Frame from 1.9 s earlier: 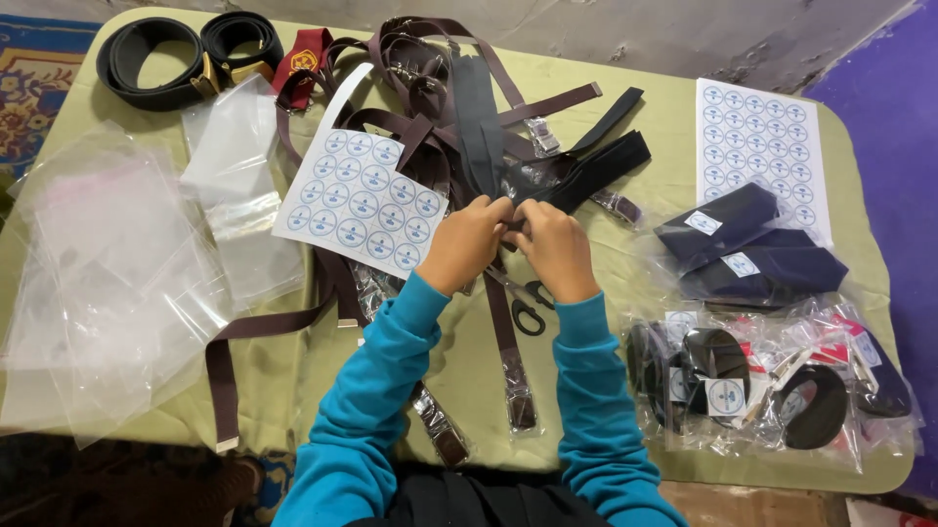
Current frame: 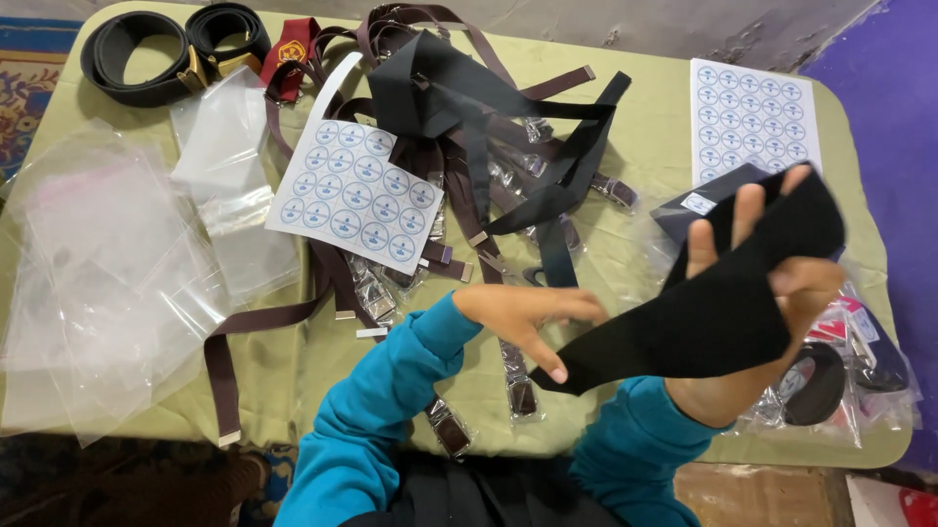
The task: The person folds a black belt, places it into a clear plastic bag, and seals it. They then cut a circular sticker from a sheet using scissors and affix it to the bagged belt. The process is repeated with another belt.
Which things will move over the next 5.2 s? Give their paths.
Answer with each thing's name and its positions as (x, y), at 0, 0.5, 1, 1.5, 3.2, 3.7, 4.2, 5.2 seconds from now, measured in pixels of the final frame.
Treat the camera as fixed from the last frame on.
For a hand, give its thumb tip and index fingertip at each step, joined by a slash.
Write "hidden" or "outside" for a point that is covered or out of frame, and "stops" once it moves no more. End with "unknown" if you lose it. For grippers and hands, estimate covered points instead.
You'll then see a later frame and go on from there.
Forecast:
black necktie: (689, 325) (719, 344) (555, 423) (515, 325) (658, 260) (654, 237) (637, 336) (541, 282)
left hand: (563, 378)/(612, 333) (595, 346)/(636, 273) (548, 405)/(552, 425) (444, 164)/(511, 193) (512, 237)/(499, 217) (393, 144)/(394, 136) (513, 239)/(488, 145) (563, 279)/(562, 215)

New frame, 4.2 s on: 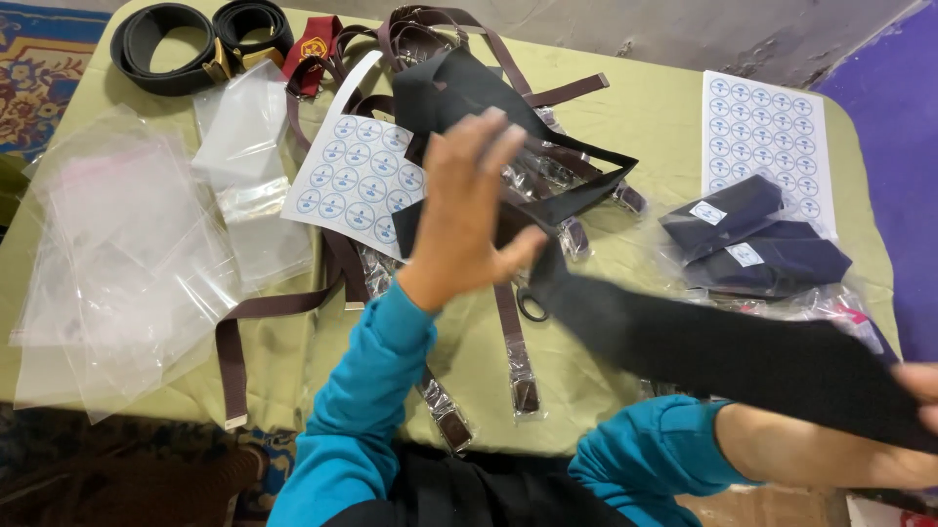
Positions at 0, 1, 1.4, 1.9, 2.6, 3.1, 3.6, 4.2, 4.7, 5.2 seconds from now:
black necktie: (660, 334) (561, 279) (561, 257) (584, 254) (600, 239) (613, 216) (647, 204) (682, 215) (696, 201) (715, 224)
left hand: (534, 237)/(514, 143) (581, 278)/(583, 215) (568, 268)/(560, 214) (583, 272)/(574, 195) (573, 259)/(579, 266) (581, 285)/(561, 287) (588, 317)/(570, 294) (575, 276)/(571, 284) (588, 292)/(578, 295) (585, 369)/(577, 338)
right hand: (867, 383)/(853, 395) (605, 265)/(612, 222) (600, 247)/(616, 236) (612, 234)/(631, 228) (619, 282)/(597, 257) (619, 278)/(617, 224) (630, 259)/(633, 217) (663, 264)/(733, 188) (660, 250)/(738, 192) (683, 233)/(769, 197)

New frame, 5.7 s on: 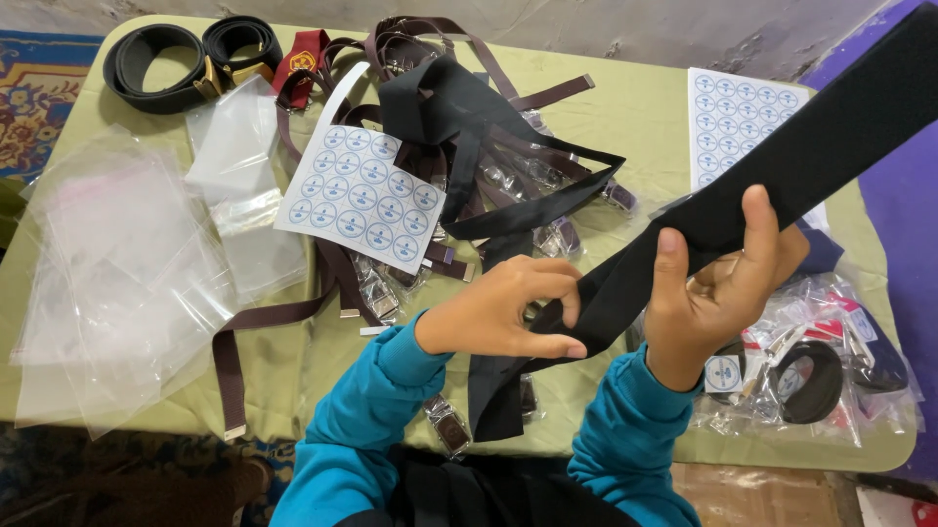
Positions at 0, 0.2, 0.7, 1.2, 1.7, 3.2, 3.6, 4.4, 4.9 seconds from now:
black necktie: (703, 222) (700, 223) (708, 219) (714, 219) (693, 212) (626, 233) (630, 224) (588, 244) (555, 234)
left hand: (585, 352)/(567, 329) (584, 354)/(564, 322) (583, 317)/(561, 311) (583, 316)/(560, 309) (580, 289)/(577, 285) (585, 306)/(551, 308) (585, 325)/(559, 328) (544, 314)/(525, 313) (483, 305)/(479, 298)
right hand: (676, 229)/(759, 199) (668, 233)/(738, 204) (684, 225)/(764, 195) (692, 228)/(777, 198) (675, 235)/(765, 178) (682, 199)/(730, 133) (680, 190)/(731, 127) (646, 190)/(685, 143) (653, 186)/(694, 145)

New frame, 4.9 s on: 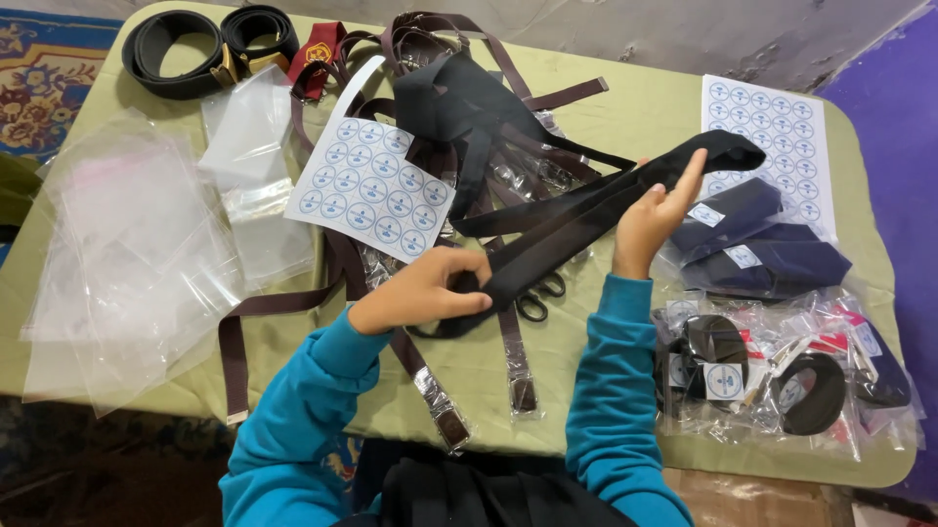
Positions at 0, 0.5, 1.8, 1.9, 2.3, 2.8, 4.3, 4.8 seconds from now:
black necktie: (564, 234) (509, 267) (542, 245) (541, 243) (529, 247) (496, 264) (415, 269) (408, 256)
left hand: (490, 301)/(486, 294) (329, 378)/(373, 315) (467, 333)/(476, 301) (490, 341)/(495, 309) (466, 327)/(468, 302) (443, 381)/(451, 361) (179, 275)/(181, 252) (243, 26)/(202, 32)
right hand: (663, 191)/(707, 151) (704, 194)/(761, 173) (514, 296)/(539, 319) (503, 290)/(529, 319) (495, 279)/(502, 332) (502, 275)/(469, 294) (622, 262)/(652, 227) (622, 328)/(658, 310)

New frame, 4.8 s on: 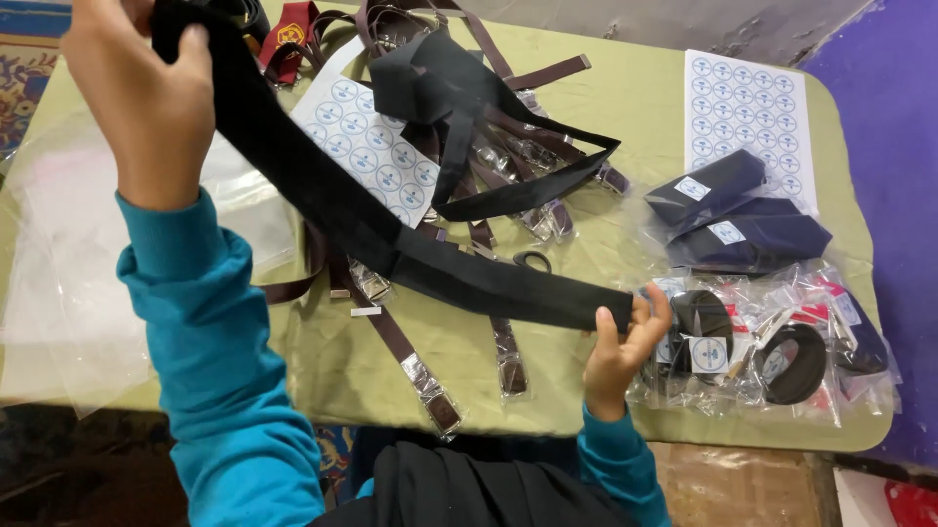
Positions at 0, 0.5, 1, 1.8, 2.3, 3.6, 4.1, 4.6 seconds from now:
black necktie: (388, 249) (504, 231) (505, 262) (484, 203) (483, 203) (476, 222) (478, 236) (491, 229)
left hand: (201, 12)/(155, 19) outside (501, 343)/(539, 300) (503, 309)/(489, 301) (492, 321)/(482, 316) (445, 267)/(473, 241) (456, 269)/(479, 266) (473, 281)/(465, 232)
right hand: (608, 313)/(642, 295) (646, 433)/(631, 387) (585, 413)/(578, 410) (507, 255)/(522, 218) (504, 266)/(496, 235) (503, 282)/(486, 269) (497, 273)/(479, 253) (492, 266)/(498, 252)

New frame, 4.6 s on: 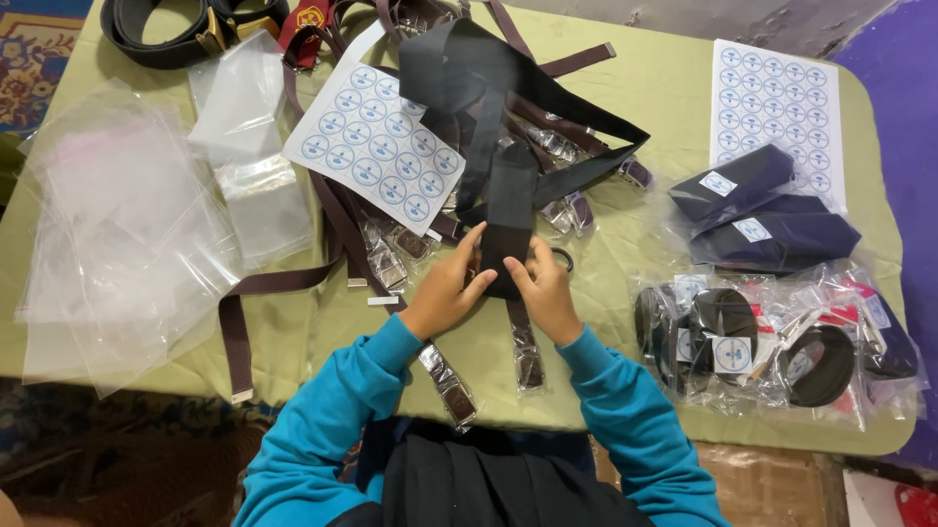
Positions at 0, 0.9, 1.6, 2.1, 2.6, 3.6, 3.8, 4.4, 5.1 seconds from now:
black necktie: (509, 220) (507, 234) (490, 262) (467, 286) (458, 291) (525, 231) (518, 232) (528, 225) (506, 250)
clear plastic bag: (265, 201) (265, 201) (265, 201) (265, 201) (265, 201) (261, 200) (265, 200) (392, 202) (466, 178)
left hand: (489, 273)/(483, 222) (478, 271)/(484, 234) (480, 259)/(473, 221) (448, 237)/(457, 212) (439, 235)/(452, 208) (323, 234)/(302, 205) (319, 216)/(318, 199) (395, 171)/(403, 173) (446, 154)/(434, 121)
right hand: (508, 258)/(515, 243) (512, 264)/(528, 220) (499, 279)/(498, 243) (483, 303)/(468, 274) (466, 330)/(451, 291) (528, 280)/(532, 223) (520, 284)/(523, 226) (529, 279)/(532, 220) (513, 284)/(509, 236)

